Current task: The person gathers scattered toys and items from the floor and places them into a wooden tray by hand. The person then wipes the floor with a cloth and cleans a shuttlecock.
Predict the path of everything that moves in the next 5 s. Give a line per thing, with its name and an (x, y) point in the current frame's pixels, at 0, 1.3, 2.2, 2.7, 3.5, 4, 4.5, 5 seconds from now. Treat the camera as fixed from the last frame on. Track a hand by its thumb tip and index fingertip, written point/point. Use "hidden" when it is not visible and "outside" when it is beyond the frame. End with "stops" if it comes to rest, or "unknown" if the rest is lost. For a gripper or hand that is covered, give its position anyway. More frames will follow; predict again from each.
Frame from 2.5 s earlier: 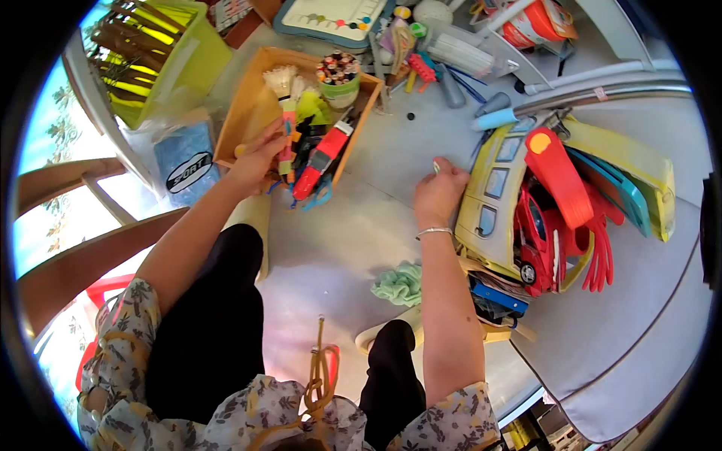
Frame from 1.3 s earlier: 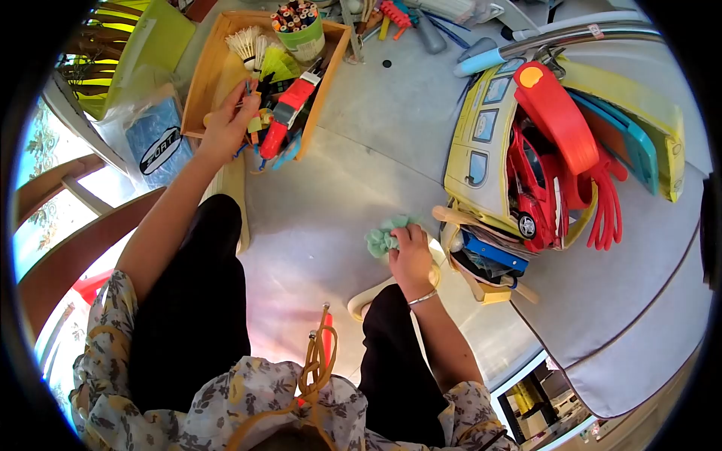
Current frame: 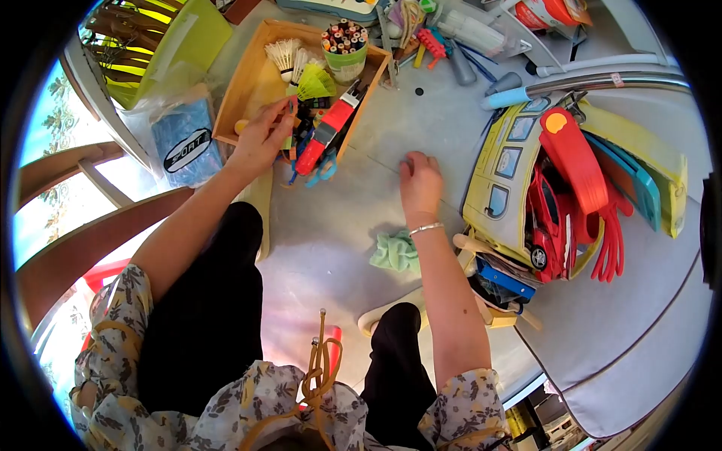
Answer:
green cloth: (395, 251) (429, 156) (389, 90) (348, 172) (313, 231) (418, 126) (460, 104) (415, 174)
wooden tray: (301, 98) (301, 98) (290, 80) (290, 81) (287, 90) (291, 80) stops
white shuttlecock: (283, 56) (283, 56) (274, 42) (274, 43) (275, 52) (277, 43) stops
left hand: (290, 119)/(291, 98) (379, 160)/(387, 143) (319, 153)/(345, 136) (325, 154)/(342, 134) (323, 150)/(335, 132) (330, 153)/(342, 132) stops
right hand: (407, 163)/(410, 157) (432, 161)/(446, 147) (392, 106)/(397, 86) (361, 186)/(348, 162) (334, 242)/(315, 227) (414, 149)/(425, 122) (451, 116)/(471, 102) (410, 192)/(433, 178)

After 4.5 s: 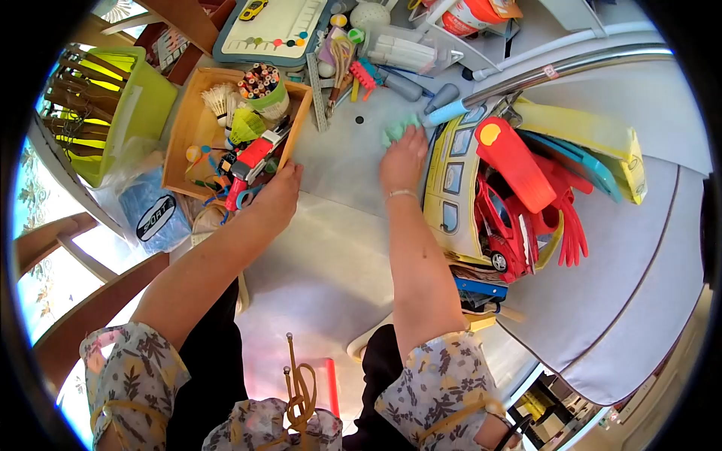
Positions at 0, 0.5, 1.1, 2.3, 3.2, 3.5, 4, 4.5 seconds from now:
green cloth: (399, 130) (368, 206) (315, 230) (368, 233) (389, 173) stops
grey plastic handle: hidden hidden hidden hidden (345, 1) (345, 1) outside (196, 116)
left hand: (282, 206)/(292, 182) (284, 205)/(294, 182) (284, 203)/(292, 182) (392, 202)/(392, 199) (274, 66)/(270, 54) (335, 27)/(347, 7) (333, 3)/outside (178, 112)/(189, 103)
right hand: (393, 143)/(410, 124) (367, 223)/(386, 205) (327, 249)/(321, 223) (369, 239)/(380, 213) (382, 189)/(404, 171) stops

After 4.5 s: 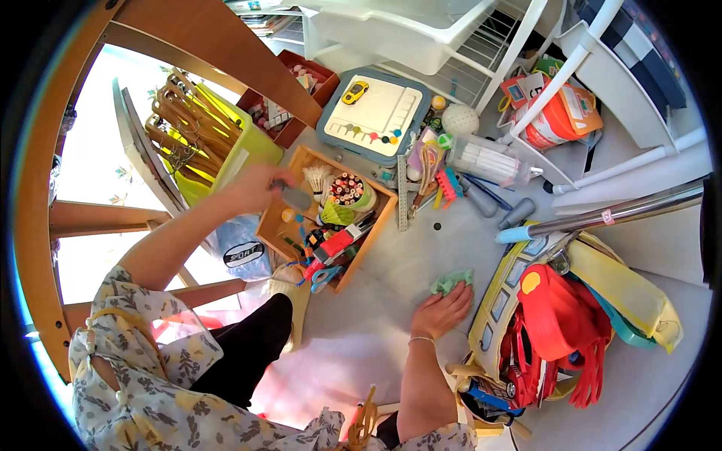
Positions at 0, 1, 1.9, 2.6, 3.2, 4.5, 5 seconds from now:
green cloth: (451, 282) (449, 280) (453, 281) (445, 301) stops
clear plastic box with white handle: (487, 161) (510, 178) (256, 189) (250, 158) (255, 156) (310, 167) (307, 167)
white shuttlecock: (317, 179) (317, 179) (317, 179) (317, 179) hidden (293, 212) (292, 210)
left hand: (278, 190)/(289, 184) (490, 176)/(510, 153) (263, 216)/(240, 189) (261, 183)/(239, 166) (264, 184)/(240, 160) (305, 182)/(308, 156) (284, 206)/(275, 174)
right hand: (442, 294)/(464, 282) (443, 294)/(467, 284) (442, 295)/(464, 283) (317, 261)/(313, 238) (306, 189)/(310, 169) (298, 226)/(304, 217) (402, 180)/(418, 157)

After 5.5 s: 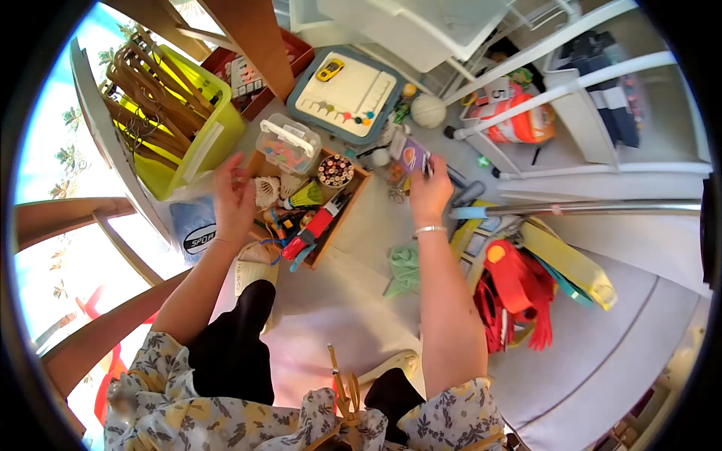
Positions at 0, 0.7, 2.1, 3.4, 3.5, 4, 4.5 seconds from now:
purple card pack: (415, 157) (331, 231) hidden hidden hidden hidden hidden
grey plastic handle: (439, 180) (439, 180) (439, 180) (416, 204) (415, 205) (292, 224) (243, 181)
red and blue ridged toy: (417, 176) (417, 176) (417, 176) (401, 199) stops
left hand: (253, 183)/(242, 156) (275, 259)/(282, 256) (247, 173)/(248, 159) (325, 246)/(330, 223) (324, 247)/(329, 222) (295, 216)/(298, 203) (251, 198)/(236, 160)
right hand: (416, 167)/(426, 158) (352, 273)/(352, 259) (284, 179)/(284, 166) (396, 210)/(421, 199) (396, 211)/(421, 202) (321, 251)/(330, 226) (449, 192)/(466, 182)

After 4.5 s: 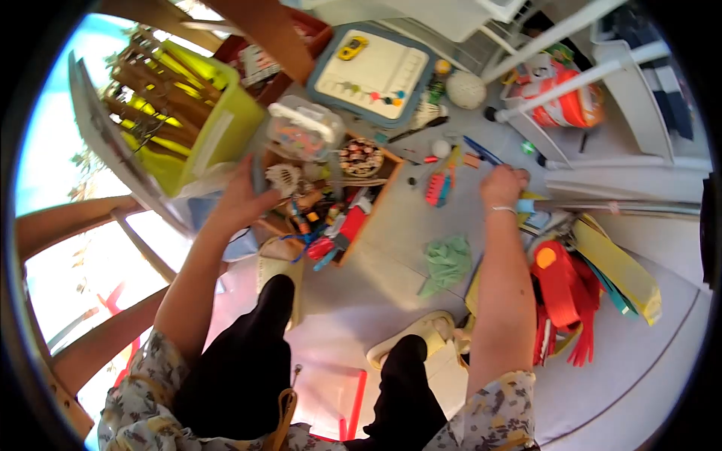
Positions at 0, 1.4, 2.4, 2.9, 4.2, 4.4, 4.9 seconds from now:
blue and white lidded game box: (371, 73) (371, 73) (371, 73) (371, 72) (414, 206) (352, 256) (319, 285)
yellow toy car: (352, 47) (352, 47) (352, 47) (352, 47) (410, 155) (317, 221) (287, 234)
grey plastic handle: (259, 173) (268, 210) (266, 186) stops
grey plastic handle: (519, 176) (325, 237) (277, 197) (278, 198) hidden hidden hidden
left hand: (270, 191)/(251, 150) (272, 222)/(267, 187) (271, 215)/(257, 181) (275, 216)/(260, 183) (275, 210)/(263, 174) (264, 209)/(274, 177) (265, 197)/(283, 213)
right hand: (491, 181)/(510, 170) (329, 247)/(326, 222) (400, 117)/(405, 111) (394, 115)/(400, 115) (452, 310)/(457, 278) (426, 331)/(427, 298) (402, 340)/(401, 320)

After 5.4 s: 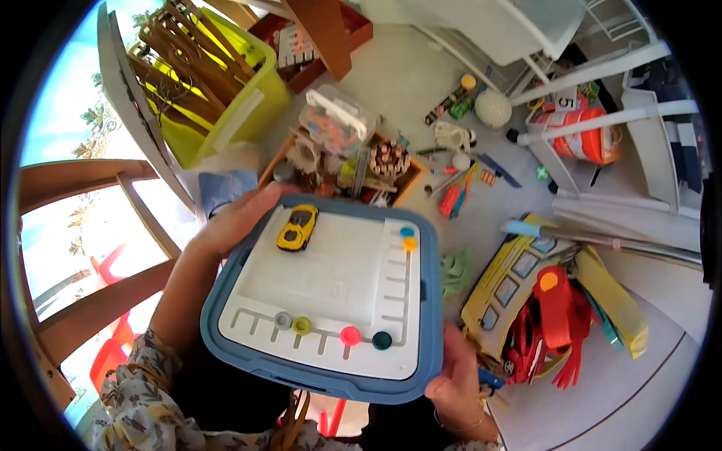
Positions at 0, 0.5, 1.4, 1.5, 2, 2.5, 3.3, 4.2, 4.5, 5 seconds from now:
blue and white lidded game box: (325, 295) (347, 275) (510, 389) (546, 412) (599, 373) (597, 349) (593, 338) stops
yellow toy car: (297, 228) (315, 209) hidden hidden hidden hidden hidden hidden hidden hidden
white ball: (493, 107) (493, 107) (493, 107) (493, 107) (493, 107) (493, 107) (493, 107) (472, 192) (379, 231) (330, 196)
metal ruler: (360, 171) hidden hidden hidden hidden hidden hidden (361, 167) (321, 193) (296, 175)
left hand: (275, 188)/(298, 193) (302, 211)/(308, 192) (504, 318)/(520, 248) (575, 369)/(589, 307) (576, 439)/(614, 371) (582, 379)/(593, 340) (405, 261)/(418, 244) (366, 184)/(355, 179) (325, 205)/(328, 194) (291, 181)/(295, 170)
right hand: (424, 358)/(422, 326) (417, 323)/(410, 336) (553, 448)/(533, 437) outside/(549, 443) (602, 405)/(587, 407) (617, 388)/(601, 387) (472, 162)/(492, 145) (469, 200)/(502, 188) (371, 255)/(407, 213) (333, 208)/(347, 182)

